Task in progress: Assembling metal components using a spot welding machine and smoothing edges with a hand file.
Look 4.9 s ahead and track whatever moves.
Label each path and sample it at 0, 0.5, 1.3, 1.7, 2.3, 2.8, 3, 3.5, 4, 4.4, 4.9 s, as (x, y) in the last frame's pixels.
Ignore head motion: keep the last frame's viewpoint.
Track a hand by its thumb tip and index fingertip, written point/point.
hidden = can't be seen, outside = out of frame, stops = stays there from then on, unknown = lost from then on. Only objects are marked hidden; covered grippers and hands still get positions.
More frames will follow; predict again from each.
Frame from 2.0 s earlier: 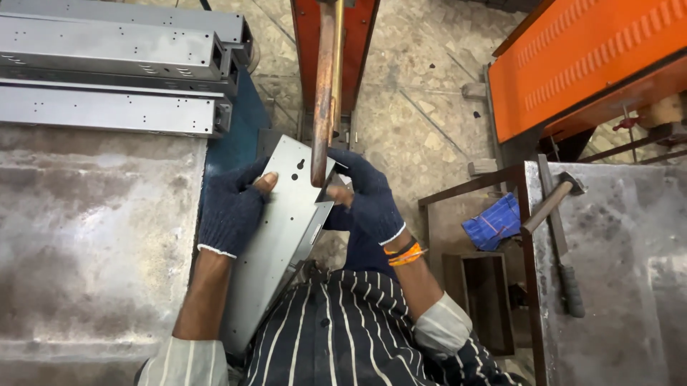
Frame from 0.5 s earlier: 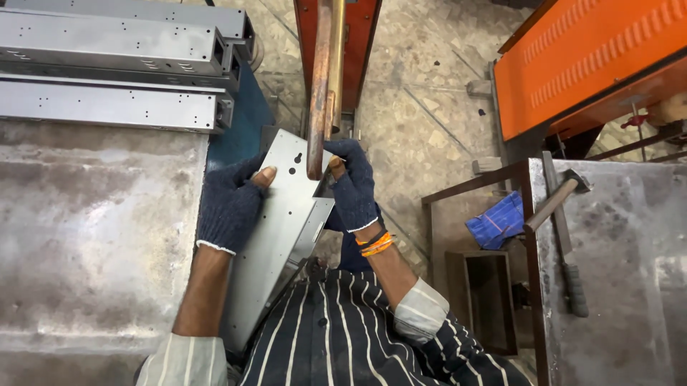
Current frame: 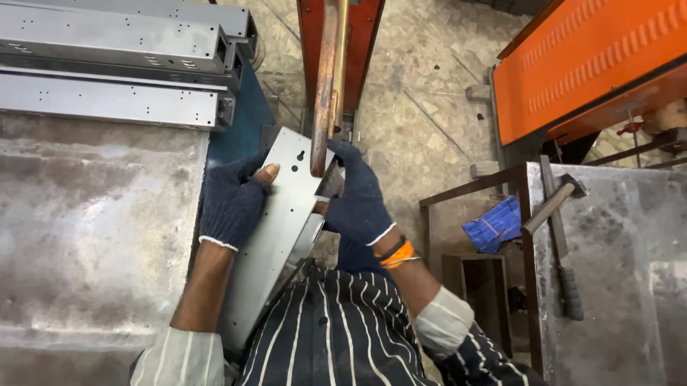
grey sheet-metal frame: (274, 236) (273, 234) (274, 229) (276, 222) (236, 215) (234, 214) (236, 226) (255, 271) (310, 292) (339, 281) (376, 305)
small flat metal piece: hidden hidden hidden hidden hidden hidden hidden (343, 196) (354, 213) (352, 193) (402, 209)
left hand: (274, 167)/(268, 161) (274, 167)/(267, 159) (275, 166)/(272, 152) (280, 154)/(275, 141) (280, 147)/(271, 143) (277, 154)/(268, 153) (277, 153)/(271, 154) (268, 196)/(264, 208) (346, 225)/(347, 211) (362, 204)/(352, 218) (411, 221)/(396, 229)
right hand: (311, 195)/(328, 147) (315, 186)/(330, 144) (309, 183)/(334, 143) (321, 172)/(335, 138) (302, 210)/(333, 162) (328, 227)/(334, 172) (331, 211)/(336, 163) (356, 223)/(353, 203) (374, 220)/(371, 207) (447, 251)/(450, 242) (462, 263)/(454, 243)

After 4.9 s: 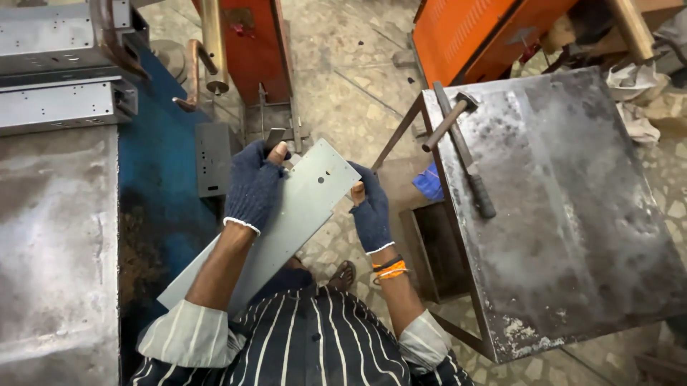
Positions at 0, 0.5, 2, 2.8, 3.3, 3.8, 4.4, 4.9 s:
grey sheet-metal frame: (275, 236) (274, 245) (427, 233) (584, 234) (620, 215) (634, 212) (602, 159) (602, 159)
hammer with wooden handle: (448, 122) (448, 122) (448, 122) (448, 122) (448, 122) (448, 122) (456, 117) (444, 138)
small flat metal piece: (276, 136) (296, 150) (336, 76) (394, 124) (403, 137) (412, 129) (422, 136) (419, 151)
left hand: (284, 145)/(281, 160) (302, 156)/(296, 169) (346, 82)/(345, 85) (412, 123)/(404, 131) (421, 135)/(415, 147) (429, 130)/(420, 142) (439, 135)/(430, 151) (431, 164)/(426, 171)
right hand: (353, 184)/(348, 170) (387, 193)/(364, 187) (437, 212)/(460, 216) (616, 166)/(661, 186) (641, 140)/(672, 154) (648, 155)/(685, 146) (487, 174)/(514, 158) (450, 198)/(458, 195)

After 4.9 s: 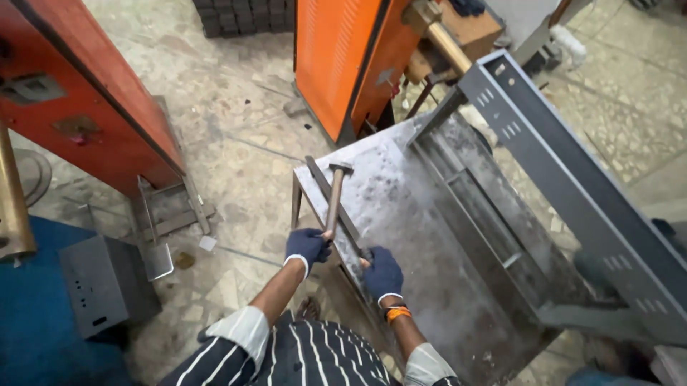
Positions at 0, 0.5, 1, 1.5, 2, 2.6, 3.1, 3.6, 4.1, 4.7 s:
flat hand file with dark handle: (343, 220) (331, 230) (206, 253) outside outside outside outside outside outside outside
hammer with wooden handle: (335, 198) (353, 203) stops
small flat metal piece: (307, 233) (316, 238) (159, 319) outside hidden hidden hidden hidden hidden hidden
left hand: (331, 231)/(330, 238) (333, 237)/(336, 244) (160, 336)/(154, 303) outside outside outside outside outside outside outside
right hand: (361, 259)/(369, 252) (341, 272)/(347, 265) (285, 296)/(283, 270) (120, 344)/(82, 316) outside outside outside outside outside outside

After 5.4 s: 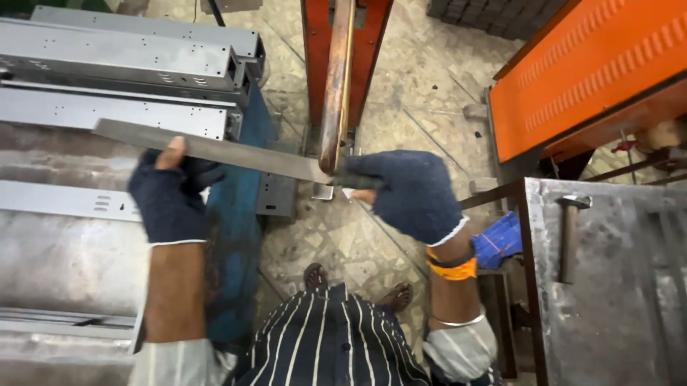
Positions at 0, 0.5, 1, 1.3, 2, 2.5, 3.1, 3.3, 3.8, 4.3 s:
grey sheet-metal frame: (70, 263) (70, 263) (70, 263) (70, 263) (70, 263) (70, 263) (70, 263) (70, 263) (122, 246) (300, 265)
flat hand file with dark handle: (236, 155) (247, 177) (360, 231) (487, 230) (537, 220) (529, 211) (544, 248) stops
left hand: (187, 144)/(189, 139) (184, 163)/(183, 164) (333, 218)/(330, 218) (421, 231)/(424, 233) (436, 223)/(431, 237) (414, 217)/(410, 225) (231, 222)/(225, 220) (160, 242)/(145, 237) (198, 250)/(191, 249) (372, 245)/(371, 244)
right hand: (350, 198)/(348, 164) (351, 216)/(353, 192) (402, 284)/(400, 260) (483, 277)/(494, 267) (534, 260)/(552, 254) (522, 242)/(530, 238) (318, 236)/(317, 217) (311, 230)/(314, 212) (336, 229)/(338, 215) (381, 233)/(380, 219)

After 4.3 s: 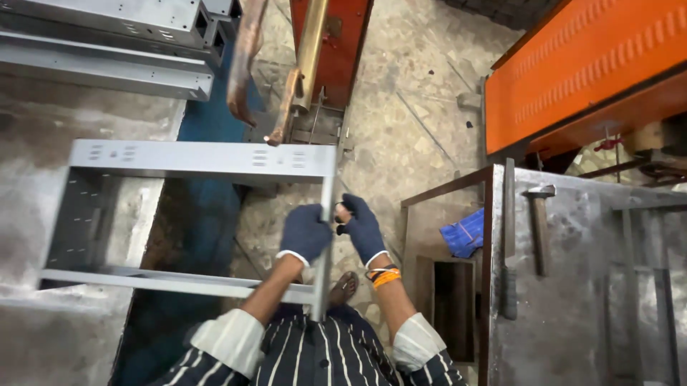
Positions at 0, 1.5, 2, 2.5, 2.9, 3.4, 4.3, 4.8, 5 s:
grey sheet-metal frame: (193, 220) (324, 288) (279, 222) (259, 215) (249, 209) (250, 197) (254, 194) (256, 195) (257, 200)
small flat metal piece: hidden hidden (292, 237) (240, 190) (246, 144) (253, 134) hidden hidden hidden
left hand: (327, 223)/(326, 221) (310, 256)/(319, 259) (306, 249)/(318, 220) (246, 194)/(263, 168) (240, 157)/(245, 146) (244, 145)/(249, 126) (265, 129)/(276, 105) (272, 126)/(275, 96) (275, 125)/(285, 111)
right hand: (339, 212)/(342, 198) (333, 215)/(317, 204) (309, 175)/(335, 145) (289, 205)/(303, 138) (293, 204)/(297, 138) (292, 201)/(301, 137) (287, 199)/(299, 138) (286, 193)/(298, 126) (283, 188)/(301, 127)

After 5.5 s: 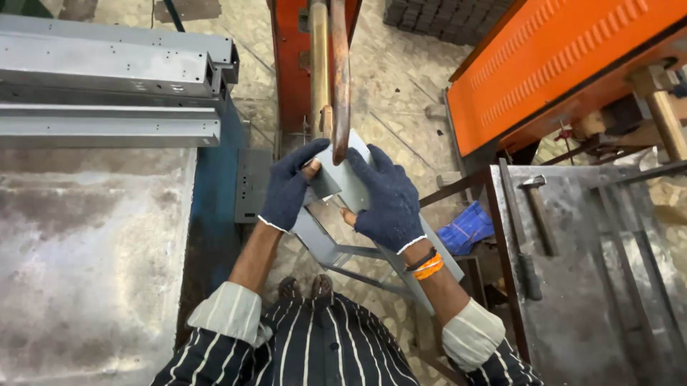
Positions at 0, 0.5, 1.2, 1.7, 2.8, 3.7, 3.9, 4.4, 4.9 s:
grey sheet-metal frame: (367, 223) (376, 227) (375, 229) (371, 229) (375, 235) (378, 238) stops
left hand: (319, 161)/(324, 143) (311, 161)/(314, 148) (316, 160)/(319, 148) (317, 159)/(321, 147) (320, 159)/(323, 149) (345, 173)/(318, 149) (345, 174)/(319, 148) (338, 178)/(319, 150) (338, 173)/(314, 147)

